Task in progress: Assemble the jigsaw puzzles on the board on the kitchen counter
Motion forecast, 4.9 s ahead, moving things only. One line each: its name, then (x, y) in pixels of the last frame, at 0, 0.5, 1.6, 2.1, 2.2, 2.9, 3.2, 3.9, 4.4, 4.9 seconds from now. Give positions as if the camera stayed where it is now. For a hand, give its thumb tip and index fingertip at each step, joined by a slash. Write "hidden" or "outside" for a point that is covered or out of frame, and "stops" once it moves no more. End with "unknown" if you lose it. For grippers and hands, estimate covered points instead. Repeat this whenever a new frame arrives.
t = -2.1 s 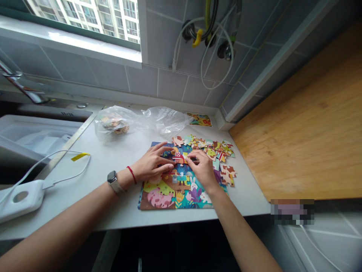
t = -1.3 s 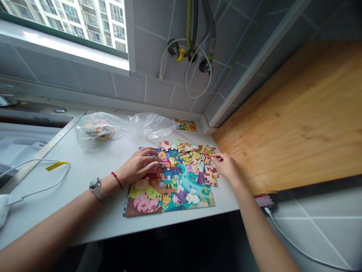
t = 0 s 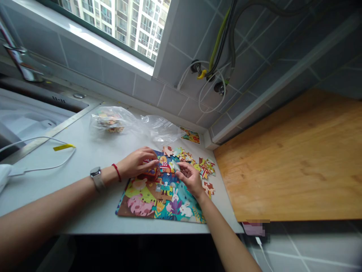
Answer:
pale green puzzle piece with white marking: (175, 166) (196, 158) (196, 166) stops
puzzle piece with farmer's face: hidden hidden hidden hidden hidden hidden hidden (191, 155) (185, 161) (171, 164)
left hand: (159, 162)/(157, 166) (159, 161)/(157, 165) (159, 160)/(156, 165) (158, 160)/(155, 164) (158, 159)/(154, 163) (159, 157)/(156, 162) (159, 158)/(157, 163) (155, 153)/(157, 162) (166, 160)/(165, 166) (167, 169)/(164, 166)
right hand: (175, 173)/(175, 164) (193, 156)/(194, 153) (194, 171)/(195, 166) unknown

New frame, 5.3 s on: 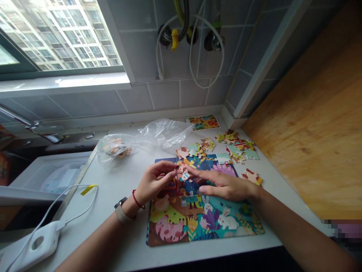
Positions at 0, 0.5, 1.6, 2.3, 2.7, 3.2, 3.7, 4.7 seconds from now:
puzzle piece with farmer's face: (183, 173) (188, 180) (188, 182) stops
left hand: (177, 172)/(177, 169) (182, 182)/(184, 180) (181, 185)/(185, 185) (183, 191)/(186, 185) stops
right hand: (200, 192)/(184, 170) (193, 182)/(187, 175) (192, 180)/(193, 181) (195, 175)/(187, 174) (195, 176)/(187, 174) (193, 181)/(187, 175) stops

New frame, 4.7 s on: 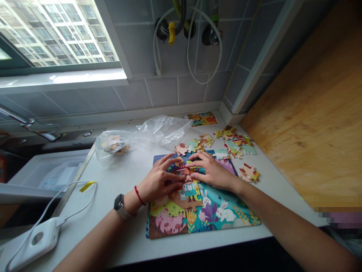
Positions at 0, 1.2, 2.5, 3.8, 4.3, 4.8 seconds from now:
left hand: (180, 184)/(186, 180) (157, 155)/(161, 155) (160, 157)/(155, 166) (159, 156)/(158, 164) (160, 157)/(160, 165) (161, 157)/(162, 165)
right hand: (191, 175)/(185, 168) (189, 181)/(185, 172) (186, 179)/(179, 174) (268, 121)/(239, 135) (231, 151)/(234, 144) (232, 150)/(234, 143)

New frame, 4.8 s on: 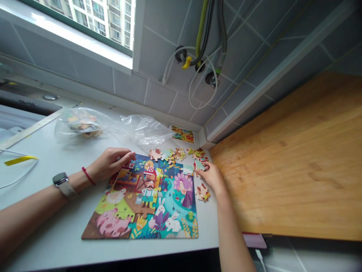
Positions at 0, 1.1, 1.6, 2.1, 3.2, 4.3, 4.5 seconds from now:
mint green puzzle piece with red corner: (199, 165) (138, 171) (138, 169) (141, 165) (153, 162) stops
right hand: (197, 169)/(200, 164) (143, 177)/(141, 170) (142, 176)/(140, 172) (145, 171)/(144, 167) (157, 166)/(155, 161) (157, 167)/(154, 162) (155, 169)/(154, 162)

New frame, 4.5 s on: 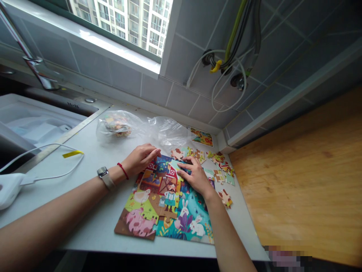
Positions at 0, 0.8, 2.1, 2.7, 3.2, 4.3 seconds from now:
right hand: (177, 171)/(176, 163) (178, 169)/(176, 162) (177, 168)/(175, 161) (177, 168)/(175, 161) (179, 166)/(177, 159) (229, 162)/(226, 160)

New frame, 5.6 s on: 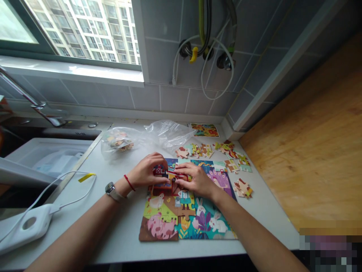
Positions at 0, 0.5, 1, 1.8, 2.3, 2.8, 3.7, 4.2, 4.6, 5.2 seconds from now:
green puzzle piece with red roof edge: hidden hidden hidden hidden hidden hidden (237, 149) (185, 159) (178, 164) (175, 165)
left hand: (171, 181)/(167, 172) (169, 183)/(170, 170) (169, 180)/(169, 170) (169, 177)/(169, 171) (169, 177)/(167, 171) (163, 157)/(163, 155) (162, 155)/(163, 156) (167, 162)/(168, 164) (174, 173)/(176, 159) (173, 168)/(175, 160)
right hand: (176, 181)/(172, 173) (174, 181)/(171, 175) (174, 180)/(170, 176) (175, 179)/(173, 172) (175, 178)/(173, 172) (186, 169)/(183, 164) (235, 153)/(239, 142) (189, 163)/(190, 157) (183, 165)/(184, 161) (177, 168)/(183, 167)

